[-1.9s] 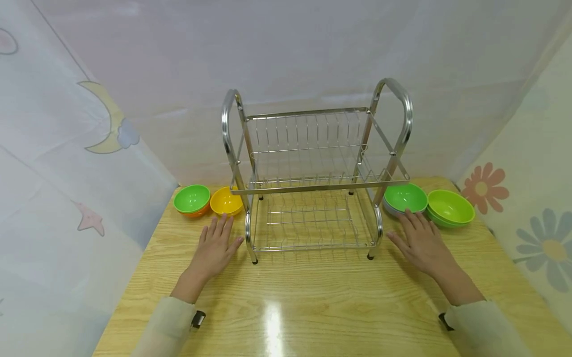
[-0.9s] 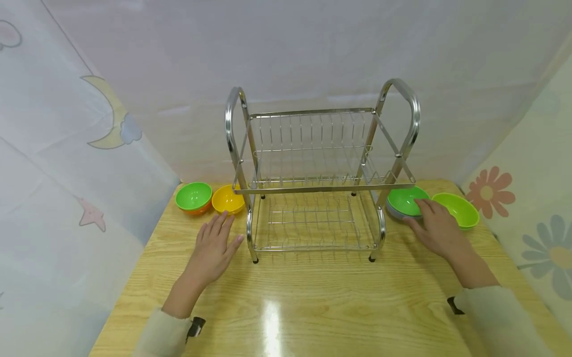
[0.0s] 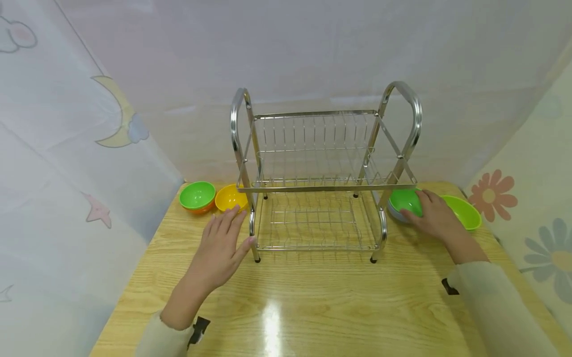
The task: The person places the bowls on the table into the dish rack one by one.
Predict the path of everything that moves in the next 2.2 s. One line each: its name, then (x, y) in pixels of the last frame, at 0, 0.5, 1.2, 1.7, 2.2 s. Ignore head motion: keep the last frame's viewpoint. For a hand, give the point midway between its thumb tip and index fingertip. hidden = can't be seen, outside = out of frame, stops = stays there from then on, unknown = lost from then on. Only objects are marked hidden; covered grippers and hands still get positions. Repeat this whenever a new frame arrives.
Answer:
left hand: (255, 225) (245, 208) (232, 161) (240, 125) (251, 108)

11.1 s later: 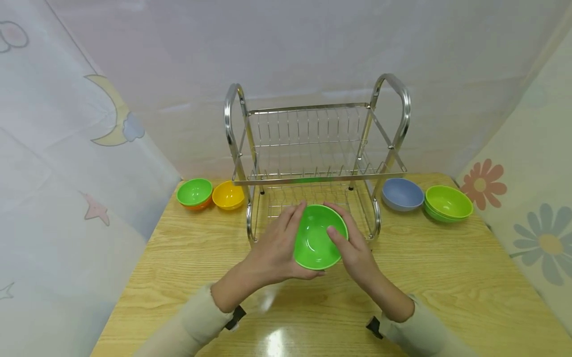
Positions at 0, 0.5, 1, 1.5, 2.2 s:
green plastic bowl: (319, 237) (317, 241) (317, 238) (311, 222) (292, 214)
left hand: (321, 240) (320, 245) (307, 240) (288, 183) (267, 98)
right hand: (333, 217) (332, 218) (330, 214) (319, 199) (295, 193)

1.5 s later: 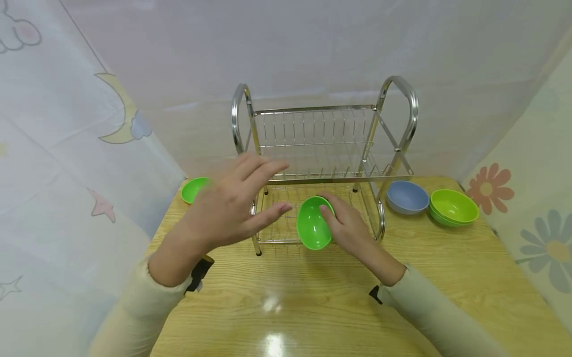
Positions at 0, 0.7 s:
green plastic bowl: (316, 223) (296, 215)
left hand: (295, 183) (274, 99)
right hand: (324, 200) (300, 193)

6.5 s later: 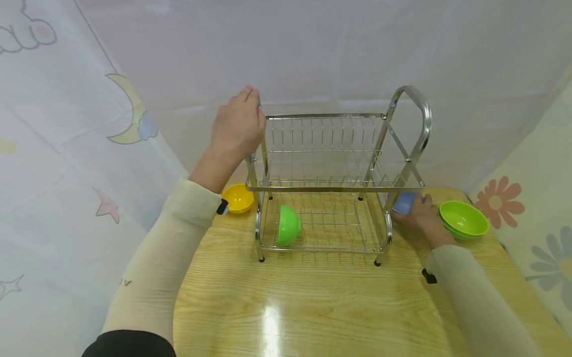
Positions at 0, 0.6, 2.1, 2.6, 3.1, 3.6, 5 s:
blue plastic bowl: (407, 203) (407, 203) (419, 211) (419, 225) (404, 239) (379, 244) (343, 247)
right hand: (414, 202) (415, 203) (431, 212) (430, 227) (414, 241) (387, 246) (352, 251)

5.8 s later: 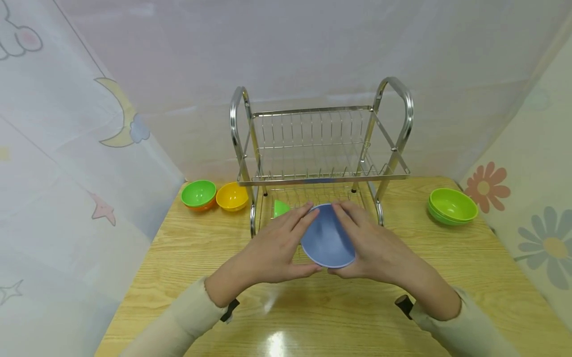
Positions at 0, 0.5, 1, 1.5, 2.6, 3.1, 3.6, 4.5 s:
blue plastic bowl: (329, 236) (322, 240) (316, 236) (313, 228) (330, 231) (333, 234) (336, 230) (318, 219)
left hand: (326, 241) (325, 243) (319, 236) (316, 230) (333, 233) (336, 238) (322, 233) (268, 142)
right hand: (338, 239) (330, 243) (327, 241) (337, 217) (343, 211) (344, 215) (343, 214) (319, 203)

